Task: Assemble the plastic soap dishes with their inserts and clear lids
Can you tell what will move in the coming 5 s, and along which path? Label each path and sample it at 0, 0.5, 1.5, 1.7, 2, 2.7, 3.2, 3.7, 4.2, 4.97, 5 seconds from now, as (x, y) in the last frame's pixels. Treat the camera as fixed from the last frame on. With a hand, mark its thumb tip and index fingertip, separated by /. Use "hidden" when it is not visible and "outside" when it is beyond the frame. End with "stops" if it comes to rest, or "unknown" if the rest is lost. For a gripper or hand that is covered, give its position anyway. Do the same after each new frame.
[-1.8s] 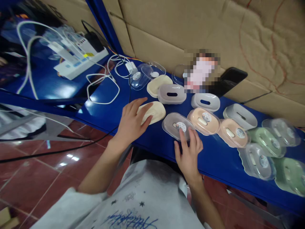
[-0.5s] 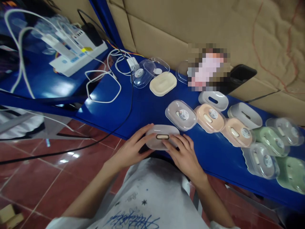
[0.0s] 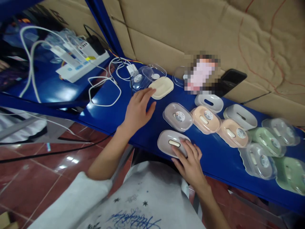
grey slotted soap dish insert: (173, 144) (174, 144) (174, 147) (172, 147) (171, 146) (149, 120) (146, 116) stops
clear lid with sticker: (154, 73) (165, 78) (175, 144) (172, 144) (172, 143) (148, 118) (145, 113) stops
clear lid with sticker: (181, 76) (181, 76) (181, 76) (181, 76) (181, 76) (181, 76) (183, 76) (165, 65) (173, 131) (187, 141) (186, 141)
peach slotted soap dish: (206, 120) (206, 120) (206, 120) (206, 120) (206, 120) (206, 120) (206, 120) (206, 120) (199, 117) (198, 112) (198, 112)
clear lid with sticker: (208, 116) (208, 116) (208, 116) (208, 116) (208, 116) (208, 116) (208, 116) (208, 116) (201, 113) (200, 107) (200, 107)
left hand: (154, 103)/(156, 90) (170, 85)/(167, 83) (169, 159)/(167, 137) (165, 156)/(168, 137) (164, 154)/(168, 136) (148, 121)/(146, 101) (175, 76)/(170, 73) (160, 58)/(152, 58) (166, 124)/(173, 118) (157, 109)/(162, 102) (156, 103)/(158, 96)
right hand: (175, 157)/(172, 147) (177, 159)/(180, 145) (177, 162)/(177, 145) (173, 161)/(171, 146) (171, 160)/(170, 145) (217, 114)/(211, 108) (215, 109)/(207, 105) (220, 112)/(211, 107) (193, 126)/(199, 107) (193, 160)/(193, 145) (195, 159)/(195, 146)

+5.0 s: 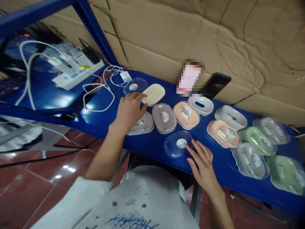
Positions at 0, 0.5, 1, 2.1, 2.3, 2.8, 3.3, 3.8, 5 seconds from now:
light grey slotted insert: (200, 104) (201, 105) (235, 145) (200, 157) (208, 155) (193, 150) (182, 148) (181, 150) (191, 138)
cream soap dish base: (153, 94) (157, 90) (203, 176) (199, 160) (206, 156) hidden hidden hidden hidden
clear lid with sticker: (179, 144) (179, 145) (179, 145) (178, 134) (178, 138) (192, 145) (183, 146) (181, 147) (191, 137)
clear lid with sticker: (135, 87) (135, 87) (135, 87) (135, 87) (135, 87) (135, 87) (135, 87) (135, 87) (146, 87)
left hand: (147, 107)/(150, 101) (153, 98)/(152, 97) (181, 179)/(195, 188) (179, 158)/(181, 143) (171, 152)/(179, 146) (180, 157)/(193, 156) (176, 160)/(180, 150) (175, 163)/(176, 151) (146, 86)/(142, 85)
right hand: (187, 162)/(185, 148) (200, 111)/(198, 107) (232, 166)/(241, 150) (198, 171)/(194, 160) (204, 169)/(202, 159) (195, 161)/(203, 149) (191, 161)/(189, 151) (185, 158)/(183, 146) (197, 153)/(206, 138)

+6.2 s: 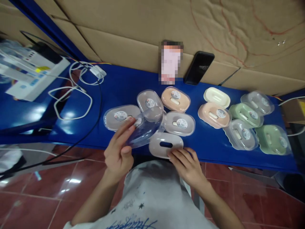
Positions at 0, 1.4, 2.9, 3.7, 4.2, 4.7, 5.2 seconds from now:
light grey slotted insert: (166, 145) (167, 139) (209, 140) (178, 137) (170, 136) (168, 142) (168, 140)
cream soap dish base: (217, 97) (220, 100) (196, 144) hidden hidden hidden hidden
clear lid with sticker: (144, 127) (142, 136) (162, 133) (172, 131) (169, 132) (167, 139) (167, 137)
left hand: (131, 150)/(136, 128) (139, 150)/(141, 141) (154, 147)/(154, 134) (167, 144)/(173, 135) (166, 144)/(173, 136) (169, 158)/(173, 146) (164, 152)/(168, 138)
right hand: (174, 160)/(168, 155) (223, 99)/(225, 98) (212, 157)/(212, 147) (182, 151)/(174, 145) (173, 151)/(166, 148) (179, 153)/(177, 140) (180, 150)/(172, 145)

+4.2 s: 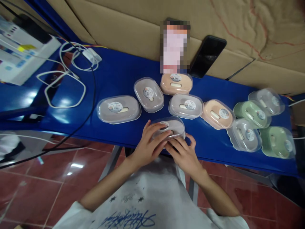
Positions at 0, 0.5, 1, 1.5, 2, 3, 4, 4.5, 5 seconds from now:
grey slotted soap dish insert: (149, 95) (149, 95) (149, 95) (149, 95) (149, 95) (156, 94) (157, 102) (154, 88) (150, 88)
clear lid with sticker: (149, 93) (149, 93) (149, 93) (149, 93) (149, 93) (157, 91) (162, 82) stops
light grey slotted insert: (186, 107) (186, 107) (186, 107) (186, 107) (186, 107) (186, 107) (186, 107) (186, 107) (182, 98)
clear lid with sticker: (188, 105) (188, 105) (188, 105) (188, 105) (188, 105) (188, 105) (188, 105) (188, 105) (182, 94)
light grey slotted insert: (168, 132) (166, 139) (165, 136) (165, 135) (168, 133) stops
clear lid with sticker: (167, 128) (165, 135) (164, 133) (164, 133) (167, 130) stops
peach slotted soap dish: (176, 83) (176, 83) (176, 83) (176, 83) (176, 83) (195, 88) (200, 88) (204, 86) (212, 87)
clear lid with sticker: (176, 78) (176, 78) (176, 78) (176, 78) (176, 78) (197, 83) (226, 86) stops
left hand: (163, 141)/(171, 132) (166, 154)/(170, 143) (160, 148)/(166, 134) (160, 147)/(166, 137) (157, 142)/(164, 132) (138, 88)/(155, 80) (153, 112)/(160, 106) (151, 87)/(156, 84) unknown
right hand: (170, 148)/(163, 144) (176, 150)/(175, 137) (177, 147)/(170, 141) (177, 148)/(170, 143) (173, 146)/(170, 134) (200, 93)/(196, 83) (200, 95)/(198, 88) (205, 96)/(197, 89) (191, 104)/(177, 94)

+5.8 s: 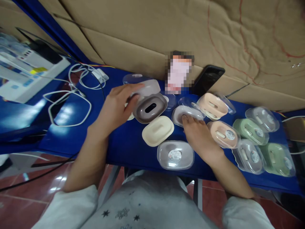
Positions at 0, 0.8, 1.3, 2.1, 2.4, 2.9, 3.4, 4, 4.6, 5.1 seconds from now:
light grey slotted insert: (187, 116) (206, 128) stops
light grey slotted insert: (176, 156) (177, 150) (179, 153) (203, 139) (220, 122) (217, 118) (219, 108) stops
cream soap dish base: hidden hidden hidden (185, 159) (181, 156) (183, 145) (183, 145) (182, 147) stops
clear lid with sticker: (175, 154) (176, 143) (177, 145) (159, 120) stops
peach slotted insert: (224, 135) (224, 135) (224, 135) (224, 135) (224, 135) (224, 135) (222, 142) (232, 140) (215, 109) (215, 109)
clear lid with sticker: (228, 134) (228, 134) (228, 134) (228, 134) (226, 135) (224, 136) (222, 137) (216, 139) (211, 141) (211, 141)
grey scalloped slotted insert: (248, 156) (248, 156) (248, 156) (248, 156) (248, 156) (248, 156) (248, 156) (248, 156) (249, 157) (243, 161)
left hand: (138, 96)/(143, 86) (174, 153)/(176, 139) (182, 142)/(183, 134) (182, 175)/(188, 160) (179, 168)/(181, 165) (179, 162)/(188, 160) (182, 163)/(188, 160) (180, 162)/(187, 162) (182, 163)/(187, 162) (186, 168)/(192, 168)
right hand: (191, 127)/(183, 119) (187, 158)/(180, 151) (190, 162)/(185, 162) (204, 154)/(203, 143) (229, 136)/(230, 125) (219, 140)/(236, 124) (213, 146)/(216, 137) (215, 145)/(212, 135) (244, 158)/(253, 147) (243, 155)/(254, 147)

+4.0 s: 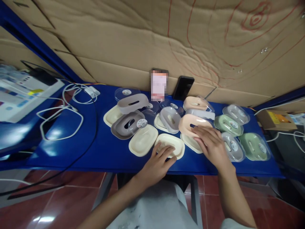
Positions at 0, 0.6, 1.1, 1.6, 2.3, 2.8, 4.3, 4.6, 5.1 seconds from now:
peach slotted insert: (195, 126) (177, 104) stops
grey scalloped slotted insert: (233, 147) (226, 145) (219, 148) (219, 148) (227, 142) (206, 125) stops
clear lid with sticker: (235, 146) (229, 143) (229, 145) (217, 123) (198, 120) (198, 120) (198, 120) (198, 120) hidden
grey slotted soap dish: (236, 114) (236, 114) (236, 114) (236, 114) (236, 114) (236, 114) (232, 113) (231, 112) (229, 107)
left hand: (169, 160)/(175, 159) (171, 160)/(176, 160) (174, 165)/(180, 163) (171, 166)/(175, 165) (174, 167)/(178, 164) stops
right hand: (196, 138)/(191, 130) (225, 148)/(231, 138) (224, 146)/(233, 138) (218, 124)/(225, 113) (225, 152)/(228, 145) (225, 128)/(231, 118) (241, 114)/(244, 108) (227, 117)/(231, 114) (236, 111)/(230, 112)

